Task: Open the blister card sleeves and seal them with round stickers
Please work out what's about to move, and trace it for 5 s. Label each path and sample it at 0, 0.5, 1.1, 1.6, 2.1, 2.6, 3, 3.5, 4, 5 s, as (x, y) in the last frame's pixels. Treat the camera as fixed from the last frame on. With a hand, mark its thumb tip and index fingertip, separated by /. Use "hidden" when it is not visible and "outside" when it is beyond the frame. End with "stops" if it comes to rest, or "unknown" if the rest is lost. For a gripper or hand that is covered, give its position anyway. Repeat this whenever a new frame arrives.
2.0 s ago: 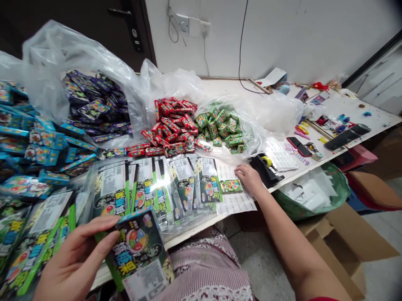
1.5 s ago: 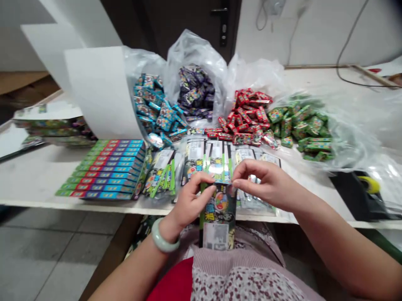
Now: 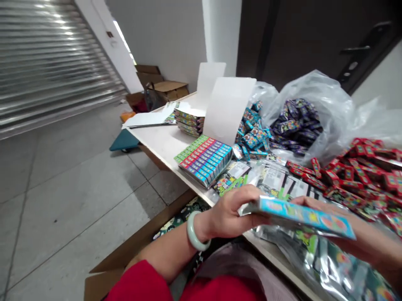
colorful candy card sleeve: (301, 219) (230, 156) (210, 143) (195, 134) (197, 141) hidden hidden hidden hidden hidden
green printed display box with lid: (204, 161) (204, 161) (204, 161) (204, 161) (204, 161) (204, 161) (204, 161) (196, 156) (193, 159) (201, 159)
left hand: (271, 227)/(274, 216) (196, 156)/(203, 153) (201, 152)/(203, 154) (201, 152)/(203, 156) (197, 154)/(201, 156) (193, 145)/(190, 149) (193, 143)/(194, 146) (175, 112)/(188, 122) (172, 151)/(177, 138) (175, 164)/(176, 152)

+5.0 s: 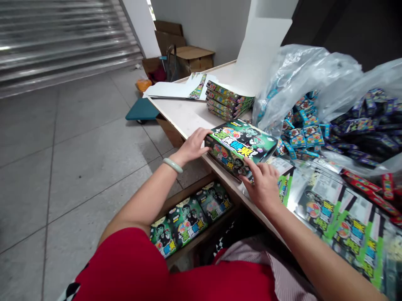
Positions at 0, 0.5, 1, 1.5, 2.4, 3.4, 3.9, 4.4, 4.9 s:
green printed display box with lid: (240, 147) (238, 150) (240, 150) (241, 149) (243, 147) (243, 149) (243, 150) (246, 150) (263, 125)
left hand: (209, 148)/(214, 134) (210, 152)/(212, 140) (205, 149)/(205, 147) (206, 151)/(205, 150) (206, 150)/(205, 152) (213, 144)/(209, 140) (212, 141)/(211, 138) (212, 168)/(203, 128) (224, 142)/(238, 109)
right hand: (244, 174)/(244, 159) (245, 179)/(242, 168) (244, 184)/(243, 167) (244, 185)/(244, 169) (248, 185)/(243, 170) (246, 183)/(240, 167) (246, 179)/(241, 167) (268, 172)/(266, 144) (271, 145)/(269, 114)

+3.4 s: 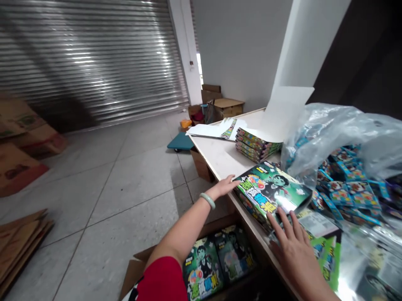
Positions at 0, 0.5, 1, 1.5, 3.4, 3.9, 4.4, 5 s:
green printed display box with lid: (272, 194) (272, 195) (268, 197) (276, 177) hidden hidden (308, 190) (295, 182)
left hand: (241, 182)/(237, 177) (240, 179)/(239, 176) (239, 208)/(235, 169) (252, 184)/(266, 158) unknown
right hand: (276, 235)/(269, 213) (276, 229)/(269, 213) (301, 227)/(296, 195) (303, 196)/(298, 165) unknown

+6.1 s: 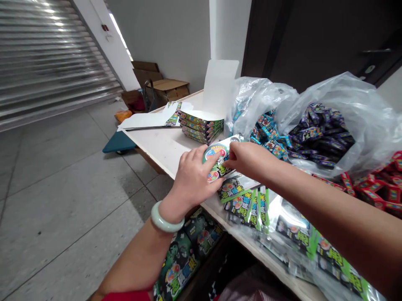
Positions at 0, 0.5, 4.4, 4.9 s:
green printed display box with lid: (221, 161) (220, 157) outside outside
cardboard carton of display boxes: (185, 258) (185, 258) (185, 258) (178, 277)
left hand: (221, 176)/(219, 153) (219, 173)/(211, 141) (152, 287)/(148, 285) unknown
right hand: (226, 163)/(235, 161) (219, 185)/(216, 152) (212, 261)/(209, 259) (206, 193)/(208, 180)

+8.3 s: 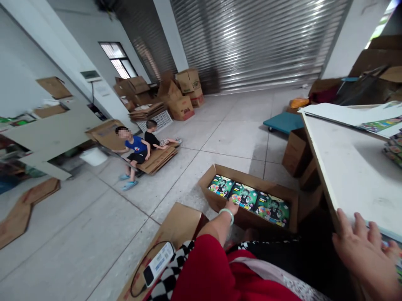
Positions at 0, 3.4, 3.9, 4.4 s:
cardboard carton of display boxes: (246, 199) (252, 154) stops
left hand: (238, 202)/(235, 200) (254, 195)/(252, 193) unknown
right hand: (340, 232)/(343, 211) (338, 229)/(340, 209) (339, 226)/(337, 207) (340, 226)/(336, 202)

